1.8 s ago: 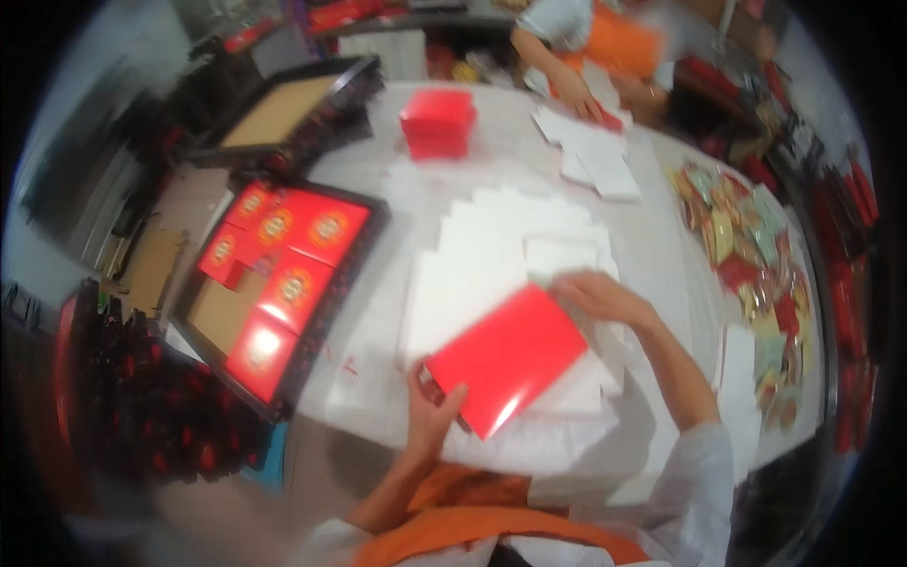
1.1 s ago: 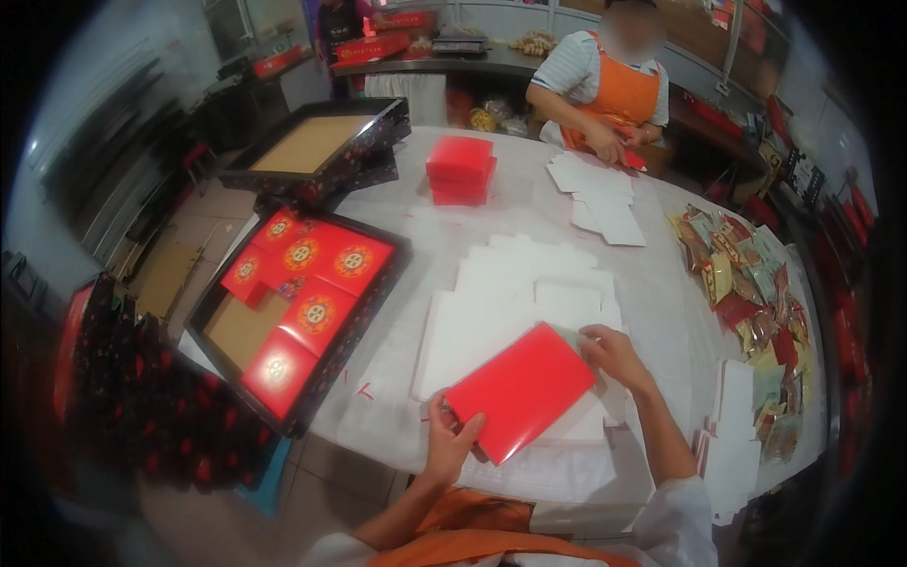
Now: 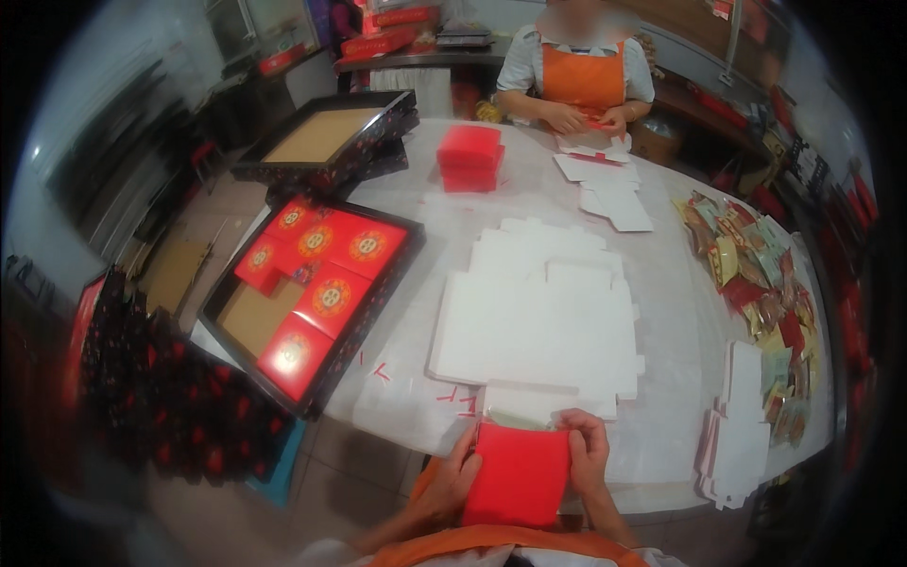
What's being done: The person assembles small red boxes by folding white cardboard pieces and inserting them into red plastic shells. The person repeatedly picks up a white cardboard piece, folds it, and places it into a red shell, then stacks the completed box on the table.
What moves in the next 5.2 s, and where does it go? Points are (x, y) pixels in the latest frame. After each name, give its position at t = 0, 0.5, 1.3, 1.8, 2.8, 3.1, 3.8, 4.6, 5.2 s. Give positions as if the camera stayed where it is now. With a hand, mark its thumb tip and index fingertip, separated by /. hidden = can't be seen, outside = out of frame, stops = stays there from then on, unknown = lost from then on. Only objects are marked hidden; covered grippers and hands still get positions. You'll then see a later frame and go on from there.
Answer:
red cardboard gift box: (519, 475) (518, 470) (521, 465) (527, 461) (516, 438) (425, 388) (258, 313) stops
left hand: (479, 456)/(482, 428) (488, 419)/(487, 417) (488, 423)/(493, 419) (494, 429)/(498, 417) (481, 418)/(488, 391) (418, 412)/(417, 351) (260, 333)/(248, 290) (254, 328)/(251, 291) (250, 329)/(249, 285)
right hand: (574, 431)/(569, 426) (578, 432)/(572, 430) (575, 422)/(565, 422) (578, 416)/(559, 420) (581, 353)/(573, 358) (531, 300)/(518, 285) (538, 311)/(534, 303) (540, 315)/(535, 308) (543, 316)/(536, 313)

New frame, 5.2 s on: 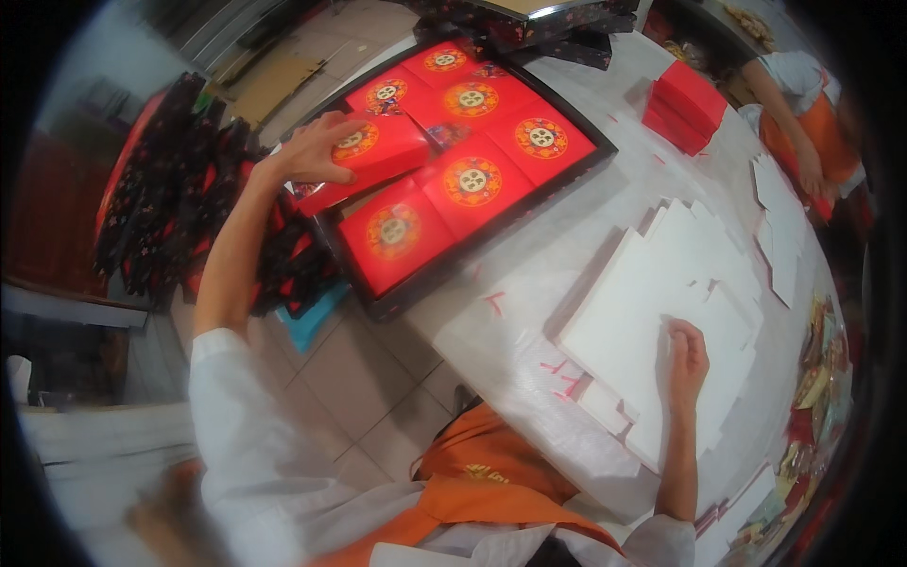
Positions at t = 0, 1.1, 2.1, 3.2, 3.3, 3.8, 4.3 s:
red cardboard gift box: (363, 156) (379, 159) (369, 177) stops
red cardboard gift box with white interior: (652, 326) (652, 326) (652, 326) (652, 334) (657, 333) (656, 400) (600, 435)
left hand: (345, 179)/(363, 124) (370, 176)/(360, 150) (483, 274)/(476, 235) (631, 284)/(637, 256) (635, 290)/(637, 255) (578, 324)/(617, 311) (630, 406)/(621, 392)
right hand: (680, 334)/(675, 324) (676, 334)/(669, 326) (722, 453)/(734, 439) (660, 407)/(685, 382) (676, 411)/(699, 387) (727, 453)/(740, 430) (673, 467)/(668, 444)

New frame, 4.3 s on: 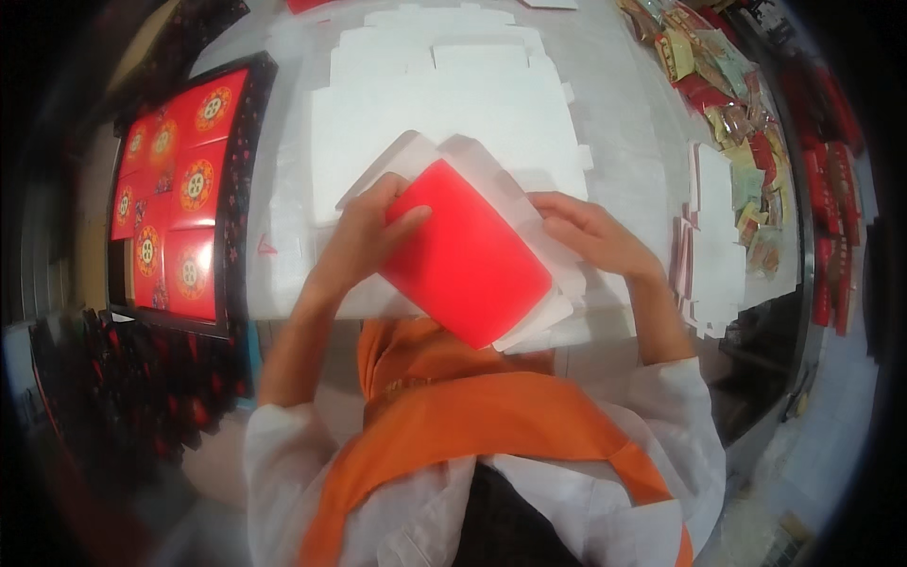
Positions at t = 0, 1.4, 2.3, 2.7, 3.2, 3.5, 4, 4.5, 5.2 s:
red cardboard gift box with white interior: (465, 255) (473, 279) (476, 292) (454, 281) (446, 116) (429, 104) (379, 90) (377, 92) (390, 89)
left hand: (425, 208)/(410, 206) (444, 234)/(434, 226) (440, 245)/(437, 231) (424, 223)/(424, 210) (421, 260)/(413, 218) (451, 216)/(447, 190) (430, 162)/(411, 134) (431, 162)/(412, 131) (432, 173)/(421, 138)
right hand: (548, 217)/(524, 203) (485, 231)/(466, 199) (482, 253)/(455, 222) (491, 259)/(457, 216) (495, 138)/(516, 83) (487, 121)/(513, 70) (472, 149)/(470, 105) (473, 141)/(468, 100) (472, 165)/(479, 109)

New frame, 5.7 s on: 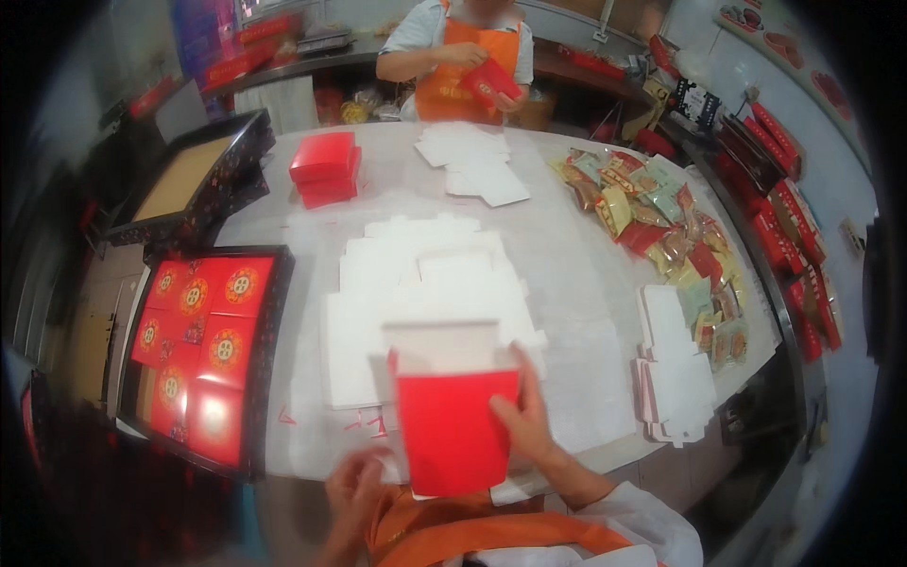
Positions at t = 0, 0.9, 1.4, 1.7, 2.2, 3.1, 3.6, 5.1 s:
red cardboard gift box with white interior: (453, 425) (451, 453) (451, 453) (450, 455) (457, 453) (421, 364) (435, 358) (466, 464)
red snack packet: (638, 238) (638, 238) (638, 238) (638, 238) (638, 238) (639, 244) (555, 291) (462, 410)
left hand: (390, 470)/(387, 448) (411, 431)/(395, 415) (413, 428)/(417, 420) (410, 429)/(414, 428) (439, 449)/(420, 435) (369, 371)/(344, 346) (384, 364)/(356, 342) (433, 493)/(410, 453)
right hand: (492, 400)/(511, 347) (485, 412)/(488, 396) (490, 410)/(479, 407) (490, 414)/(477, 415) (482, 424)/(483, 415) (640, 237)/(637, 243) (566, 300)/(592, 266) (514, 415)/(509, 399)

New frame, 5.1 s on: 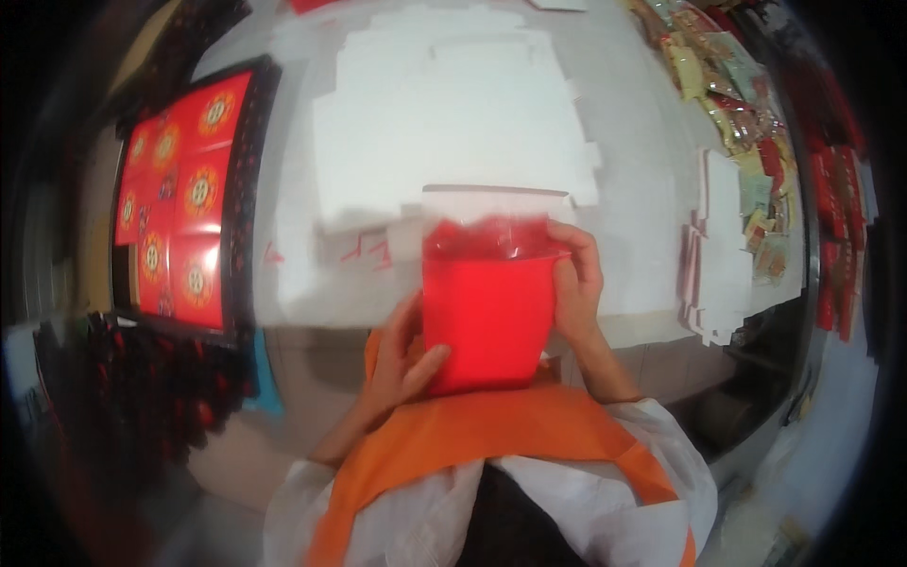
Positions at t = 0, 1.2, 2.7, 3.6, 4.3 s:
red cardboard gift box with white interior: (488, 315) (471, 325) stops
left hand: (444, 348)/(419, 294) (423, 272)/(425, 261) (410, 280)/(428, 268) (411, 279)/(412, 272) (417, 295)/(410, 284)
right hand: (554, 257)/(551, 235) (533, 256)/(520, 253) (530, 257)/(513, 263) (522, 255)/(514, 251) (518, 291)/(521, 259)

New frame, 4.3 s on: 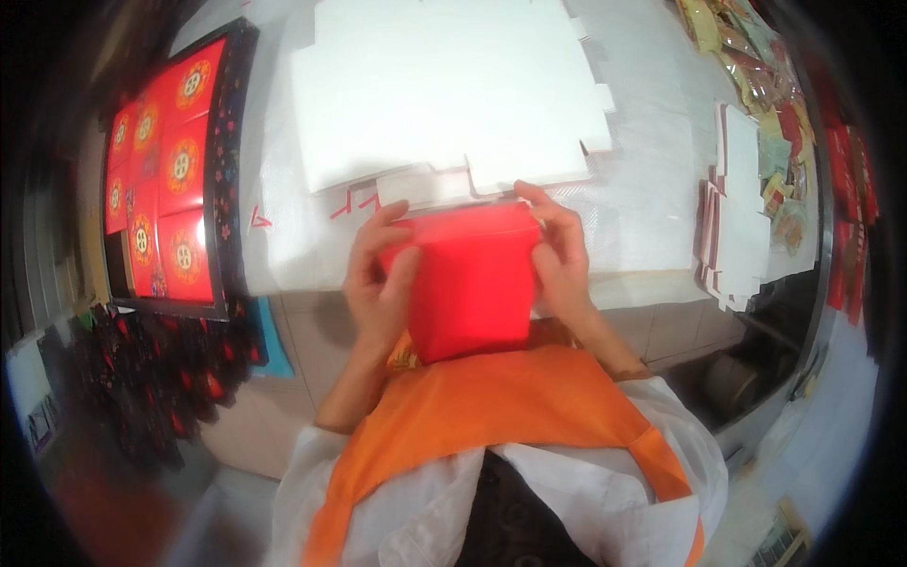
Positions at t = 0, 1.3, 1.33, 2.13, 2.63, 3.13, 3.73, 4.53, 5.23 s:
red cardboard gift box with white interior: (469, 281) (630, 10) stops
red cardboard gift box with white interior: (446, 102) (446, 102) (444, 95) (446, 103) (489, 201) (488, 214) (482, 230) (430, 167) (367, 72)
left hand: (414, 251)/(406, 239) (320, 135)/(300, 114) (316, 133)/(299, 115) (243, 179)/(248, 123) (435, 168)/(414, 162) (446, 188)/(421, 184) (454, 187)/(444, 179) (381, 89)/(373, 69) (440, 152)/(420, 118)
right hand: (527, 244)/(530, 209) (543, 109)/(538, 69) (543, 109)/(539, 69) (620, 98)/(611, 69) (570, 173)/(543, 152) (522, 149)/(494, 143) (502, 170)/(474, 147) (543, 202)/(513, 150) (485, 149)/(469, 105)

